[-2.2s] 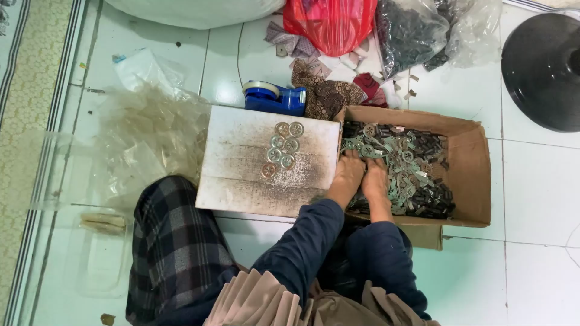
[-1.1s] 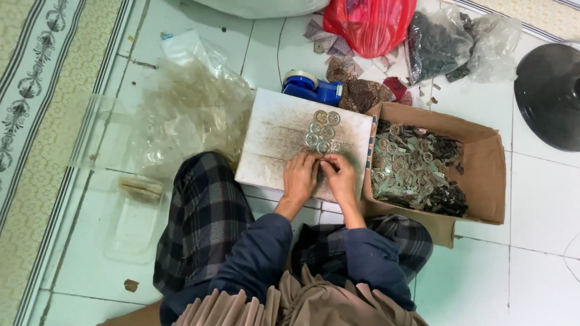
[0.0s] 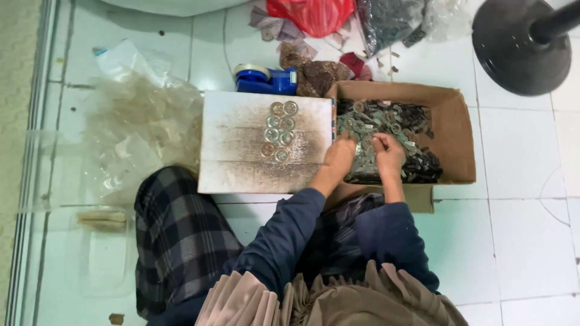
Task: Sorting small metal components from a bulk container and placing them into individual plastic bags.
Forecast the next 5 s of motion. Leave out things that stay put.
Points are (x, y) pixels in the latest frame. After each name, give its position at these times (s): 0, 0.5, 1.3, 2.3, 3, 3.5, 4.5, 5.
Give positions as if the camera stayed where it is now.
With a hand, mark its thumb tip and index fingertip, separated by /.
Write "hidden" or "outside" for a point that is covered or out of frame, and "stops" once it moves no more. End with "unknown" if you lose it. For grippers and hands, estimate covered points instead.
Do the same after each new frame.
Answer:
round copper-toned metal buckle: hidden hidden (359, 141) (275, 163) (262, 172) (262, 172) hidden hidden
left hand: (348, 146)/(351, 142) (344, 149)/(345, 140) (361, 142)/(364, 136) (271, 162)/(273, 155) (346, 145)/(346, 150) (346, 140)/(346, 143) (263, 183)/(264, 174) (262, 182)/(265, 177)
right hand: (375, 141)/(375, 137) (362, 152)/(360, 139) (368, 141)/(369, 139) (284, 159)/(288, 156) (360, 149)/(359, 138) (358, 142)/(358, 138) (282, 179)/(280, 171) (280, 177)/(278, 172)

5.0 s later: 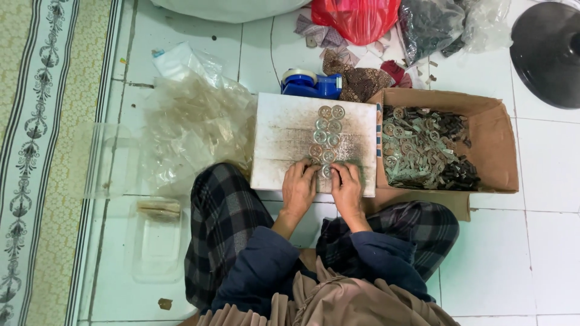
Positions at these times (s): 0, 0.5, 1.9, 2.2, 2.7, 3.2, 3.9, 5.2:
small clear plastic bag: hidden hidden (195, 136) (226, 133) (320, 142) (317, 161) (298, 182) (291, 177)
round metal buckle: (338, 112) (338, 112) (338, 112) (338, 112) (338, 112) (338, 112) (338, 112) (322, 120)
left hand: (316, 173)/(320, 169) (315, 176)/(320, 169) (207, 163)/(211, 155) (206, 164)/(210, 155) (270, 160)/(274, 157) (292, 186)/(292, 182) (306, 200)/(296, 202) (279, 183)/(289, 174)
right hand: (332, 170)/(331, 165) (333, 171)/(330, 165) (204, 113)/(203, 107) (258, 128)/(253, 118) (387, 149)/(380, 140) (353, 161)/(351, 151) (312, 185)/(312, 183) (316, 125)/(318, 113)

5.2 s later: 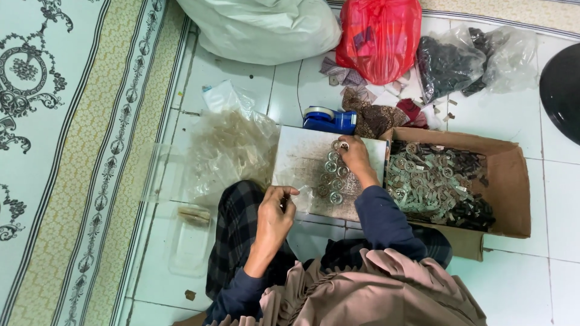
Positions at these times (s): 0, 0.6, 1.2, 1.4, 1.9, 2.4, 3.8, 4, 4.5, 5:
small clear plastic bag: (299, 198) (305, 190) (304, 180) (306, 176) (305, 186) (314, 179) (315, 182) (315, 176) (315, 172) (313, 183)
round metal buckle: (344, 146) (339, 162) hidden hidden hidden hidden hidden hidden hidden hidden
round metal buckle: (333, 157) (333, 157) (333, 157) (333, 157) (333, 157) (333, 157) hidden (351, 164) hidden hidden
left hand: (288, 203)/(297, 195) (296, 190)/(303, 181) (293, 183)/(301, 167) (297, 176)/(304, 162) (294, 184)/(301, 166) (309, 178)/(310, 161) (304, 178)/(309, 155) stops
right hand: (339, 151)/(341, 140) (337, 161)/(345, 146) (363, 157)/(364, 143) (359, 157)/(359, 148) (344, 174)/(347, 155) (350, 166)/(357, 153) (339, 165)/(335, 155) (350, 164)/(351, 153) (324, 164)/(325, 150) (325, 189)/(320, 178)

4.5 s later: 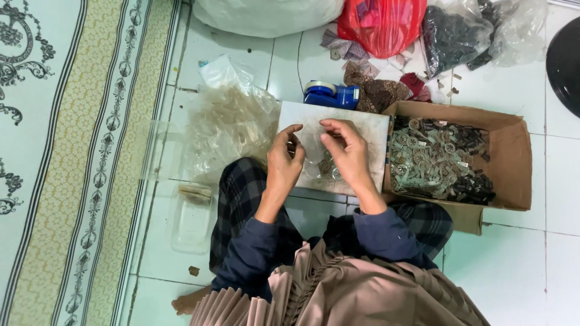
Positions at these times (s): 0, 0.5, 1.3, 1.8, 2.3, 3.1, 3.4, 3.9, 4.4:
small clear plastic bag: (310, 145) (308, 155) (311, 155) (317, 154) (317, 157) (319, 156) (318, 158) (317, 157) (310, 158)
round metal buckle: (336, 173) (336, 173) (336, 173) (336, 173) (336, 173) (337, 174) (335, 171) (329, 161) hidden
right hand: (320, 136)/(321, 121) (321, 167)/(316, 155) (320, 160)/(326, 156) (336, 140)/(341, 128) (339, 154)/(341, 137) (333, 181)/(339, 169) (332, 177)/(336, 169) (350, 151)/(342, 137) (318, 161)/(308, 146)

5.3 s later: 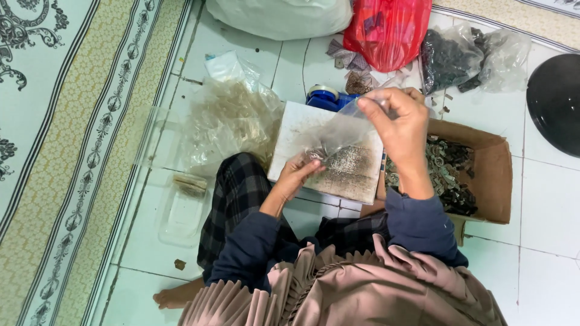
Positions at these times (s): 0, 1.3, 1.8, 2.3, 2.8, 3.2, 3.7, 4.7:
small clear plastic bag: (343, 134) (334, 135) (346, 134) (348, 169) (342, 183) (344, 170) (319, 180) (320, 173)
left hand: (318, 163)/(318, 154) (343, 191)/(348, 185) (318, 160)/(321, 155) (310, 164)/(311, 168) (316, 166)/(309, 167) (321, 147)/(317, 145) (305, 157)/(310, 144) (313, 196)/(320, 184)
right hand: (360, 99)/(364, 101) (357, 121)/(344, 93) (364, 118)/(357, 92) (384, 170)/(386, 153) (372, 190)/(372, 174) (378, 187)/(381, 171) (324, 230)/(317, 222) (328, 192)/(325, 186)

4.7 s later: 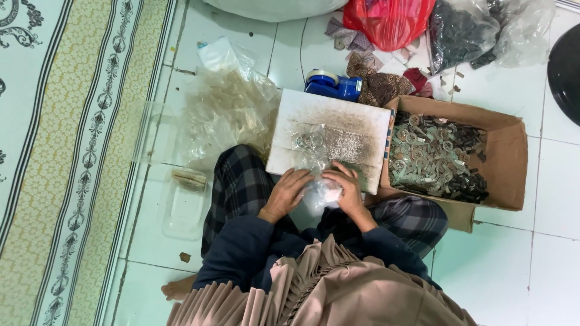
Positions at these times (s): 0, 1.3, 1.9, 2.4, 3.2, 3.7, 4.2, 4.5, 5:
small clear plastic bag: (314, 163) (308, 151) (309, 147) (310, 151) (309, 145) (309, 139) (308, 134) (309, 130) (307, 127)
left hand: (308, 187)/(314, 175) (301, 180)/(310, 163) (298, 160)/(296, 161) (300, 162)/(304, 161) (303, 153)/(301, 150) (299, 145)/(305, 141) (299, 140)/(306, 138) (300, 136)/(308, 134) (298, 132)/(306, 131)
right hand: (323, 183)/(320, 176) (315, 167)/(314, 163) (321, 160)/(322, 158) (320, 161)/(318, 160) (319, 151)/(321, 150) (319, 141)/(325, 143) (351, 103)/(351, 102) (354, 76)/(353, 72) (345, 78)/(349, 78)

